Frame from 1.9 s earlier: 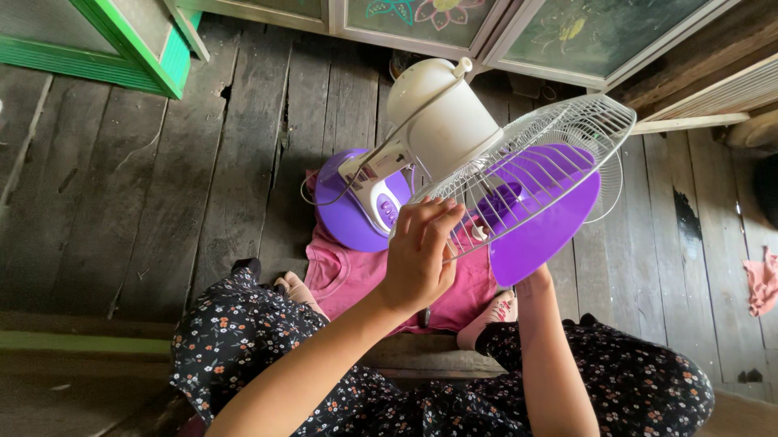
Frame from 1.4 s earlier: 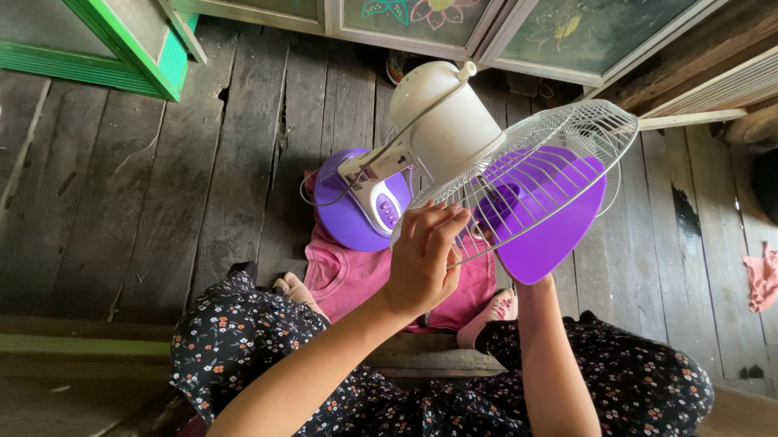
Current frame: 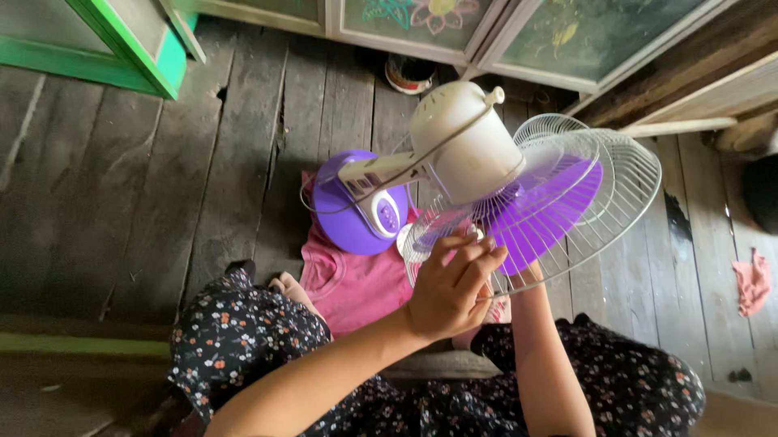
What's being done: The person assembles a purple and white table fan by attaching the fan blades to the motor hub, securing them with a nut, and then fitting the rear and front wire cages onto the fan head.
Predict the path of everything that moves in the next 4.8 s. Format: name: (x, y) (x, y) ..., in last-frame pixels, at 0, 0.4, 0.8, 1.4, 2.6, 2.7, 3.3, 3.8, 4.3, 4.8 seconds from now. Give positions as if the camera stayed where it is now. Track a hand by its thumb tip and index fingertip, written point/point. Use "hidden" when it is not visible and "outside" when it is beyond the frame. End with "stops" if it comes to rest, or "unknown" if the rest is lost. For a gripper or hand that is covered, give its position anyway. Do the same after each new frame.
purple and white table fan body with rear cage: (456, 176) (453, 178) (451, 179) (452, 178) (395, 109) (397, 110) (391, 114) stops
purple three-blade fan propeller: (511, 203) (504, 205) (503, 205) (504, 205) (401, 130) (400, 131) stops
left hand: (481, 275)/(502, 249) (478, 276)/(497, 248) (472, 278)/(488, 248) (490, 277)/(490, 254) (309, 116)/(301, 97) (299, 111)/(286, 94) (287, 140)/(257, 94) (393, 220)/(405, 202) (401, 232)/(410, 215) (404, 221)/(409, 207)
right hand: (503, 203)/(490, 197) (506, 200)/(490, 193) (502, 206)/(488, 198) (494, 214)/(488, 207) (398, 167)/(422, 117) (397, 171)/(420, 120) (409, 191)/(418, 143) (456, 253)/(453, 243) (473, 268)/(476, 248) (464, 250)/(458, 235)

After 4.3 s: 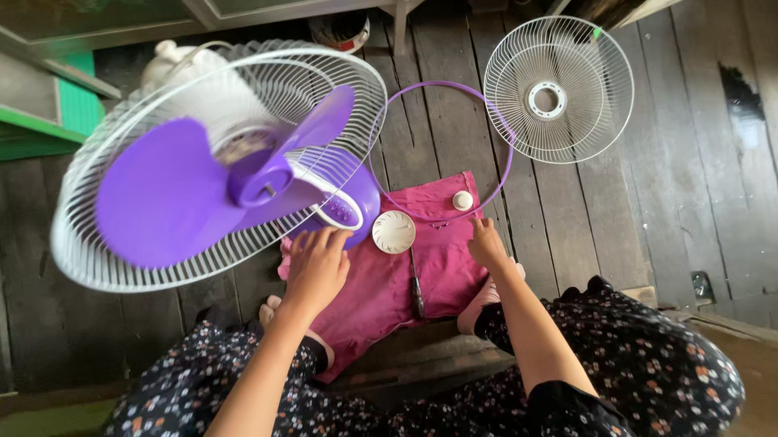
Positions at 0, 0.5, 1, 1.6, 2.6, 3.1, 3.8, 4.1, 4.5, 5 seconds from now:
small white blade nut: (462, 200) (460, 202) (457, 199) (400, 212) (293, 203) (291, 192) (294, 184) (287, 191) stops
left hand: (344, 253)/(349, 231) (344, 240)/(346, 222) (342, 243)/(345, 224) (286, 254)/(278, 237) (221, 222)/(205, 214) (213, 214)/(196, 203) (217, 211)/(203, 203) (213, 216)/(194, 202) (216, 215)/(198, 202) (214, 213)/(200, 203)
right hand: (471, 239)/(471, 216) (460, 218)/(451, 203) (456, 208)/(455, 195) (423, 213)/(417, 195) (316, 209)/(328, 184) (309, 195)/(317, 175) (317, 165)/(323, 170) (298, 181)/(313, 167) (301, 182)/(318, 168) (300, 186)/(302, 171)

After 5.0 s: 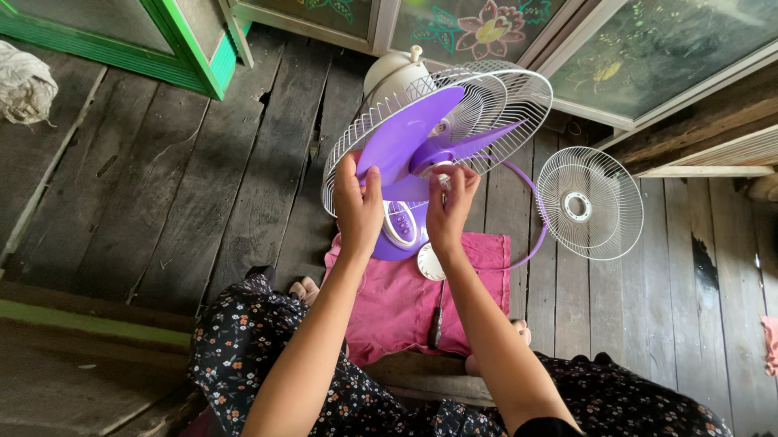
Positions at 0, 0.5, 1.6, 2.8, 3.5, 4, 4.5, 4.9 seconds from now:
right hand: (430, 176)/(442, 165) (431, 176)/(445, 165) (436, 178)/(450, 168) (441, 172)/(448, 171) (445, 170)/(448, 171) (451, 172)/(449, 173) (447, 172)/(448, 169) (439, 173)/(449, 168)

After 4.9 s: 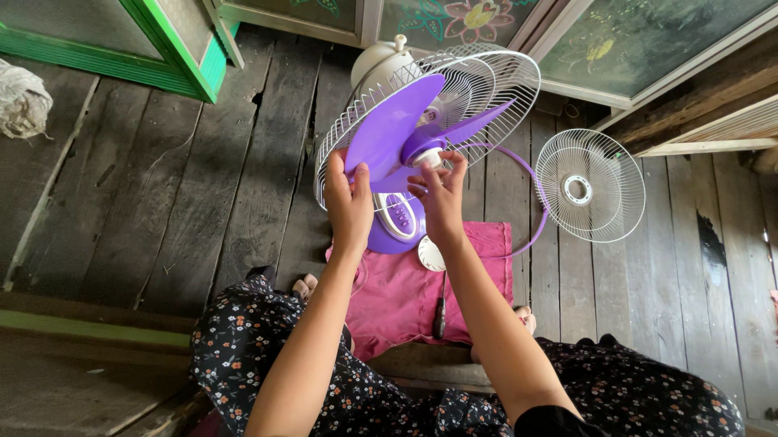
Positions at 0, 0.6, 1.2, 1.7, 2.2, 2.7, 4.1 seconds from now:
right hand: (430, 163)/(439, 158) (432, 162)/(438, 163) (441, 159)/(438, 162) (434, 165)/(435, 159) (444, 164)/(439, 163) (432, 169)/(432, 158) (445, 169)/(450, 159)

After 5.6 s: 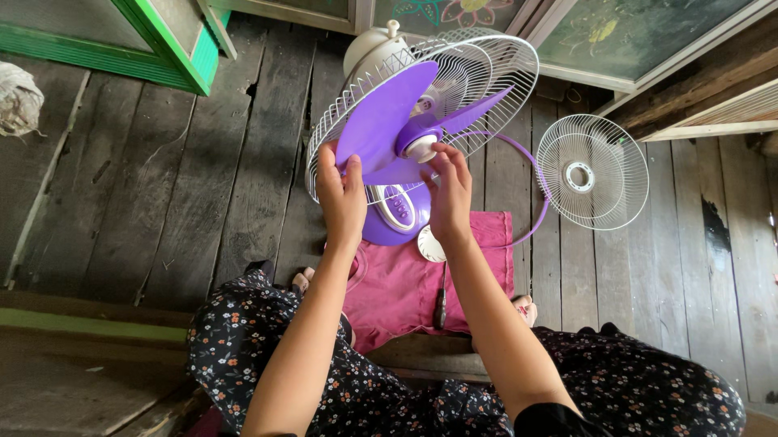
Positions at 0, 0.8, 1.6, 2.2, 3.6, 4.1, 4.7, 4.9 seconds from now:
right hand: (442, 157)/(436, 148) (444, 160)/(434, 161) (422, 169)/(423, 153) (439, 153)/(421, 161) (441, 149)/(419, 152) (419, 149)/(438, 143) (439, 146)/(417, 155) (437, 145)/(426, 152)

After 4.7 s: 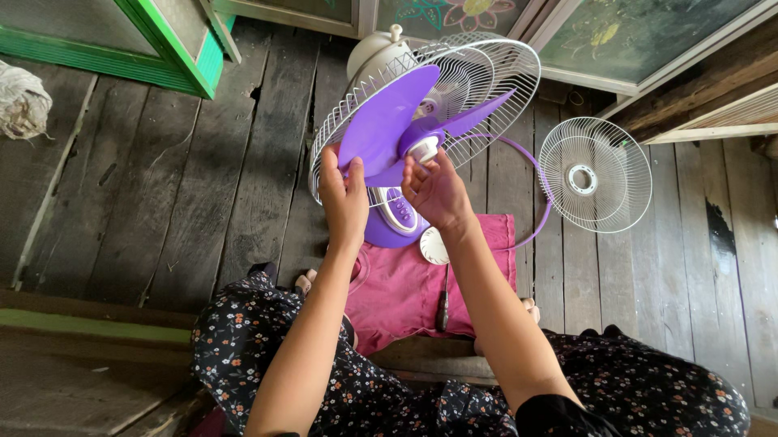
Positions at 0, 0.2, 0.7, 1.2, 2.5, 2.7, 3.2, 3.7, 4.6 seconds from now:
right hand: (442, 149)/(420, 157) (440, 147)/(429, 154) (415, 158)/(432, 143) (441, 148)/(419, 154) (439, 143)/(418, 150) (436, 144)/(435, 153) (424, 146)/(436, 150) (417, 150)/(436, 148) (419, 171)/(439, 158)

